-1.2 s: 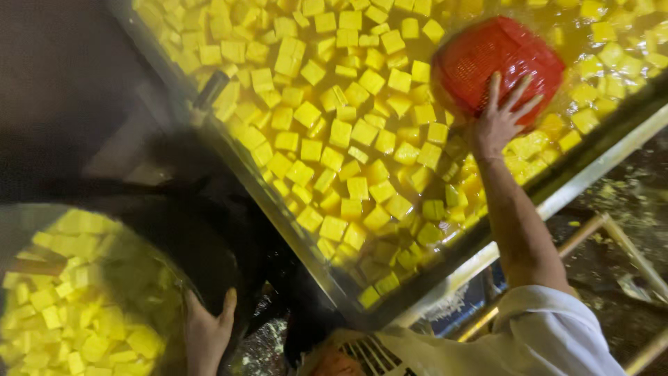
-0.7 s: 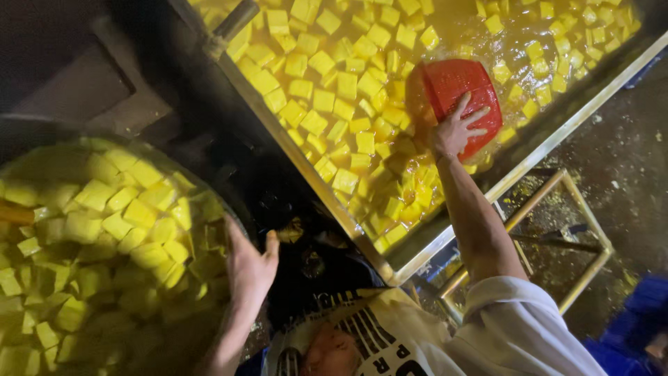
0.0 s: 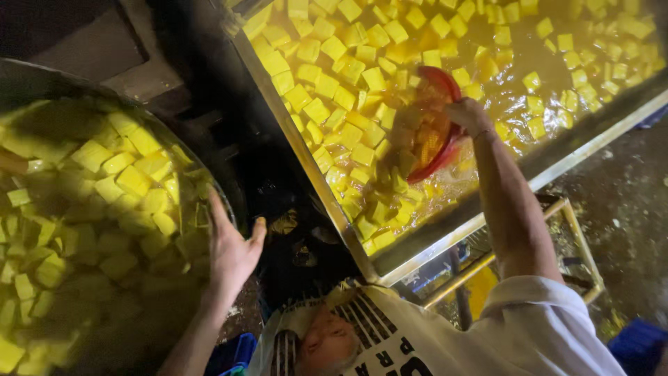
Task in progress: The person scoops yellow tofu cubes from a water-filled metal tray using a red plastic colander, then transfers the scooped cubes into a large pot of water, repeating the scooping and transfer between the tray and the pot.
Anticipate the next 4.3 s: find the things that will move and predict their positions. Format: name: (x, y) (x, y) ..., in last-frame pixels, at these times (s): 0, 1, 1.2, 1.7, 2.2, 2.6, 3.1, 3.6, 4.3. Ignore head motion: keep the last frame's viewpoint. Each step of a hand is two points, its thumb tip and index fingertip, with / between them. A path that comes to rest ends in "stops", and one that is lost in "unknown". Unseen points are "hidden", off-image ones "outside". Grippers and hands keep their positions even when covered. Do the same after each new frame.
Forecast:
red plastic colander: (433, 123) (402, 92) (400, 90) (432, 94) (418, 111) (432, 111) (409, 109) (410, 107) (427, 96)
batch of yellow tofu cubes: hidden hidden hidden hidden hidden hidden (392, 111) (401, 102) (397, 94)
left hand: (261, 218)/(206, 185) (226, 222)/(176, 197) (223, 222)/(173, 196) (226, 224)/(175, 200) (228, 227)/(186, 204) (228, 222)/(181, 200) (293, 177)/(264, 148) (387, 120)/(355, 87) (370, 175)/(357, 155)
right hand: (437, 106)/(446, 110) (437, 87)/(448, 63) (441, 88)/(450, 64) (480, 71)/(484, 54) (437, 80)/(434, 67) (448, 83)/(451, 72) (459, 105)/(458, 86) (455, 109)/(458, 92) (527, 84)/(525, 42)

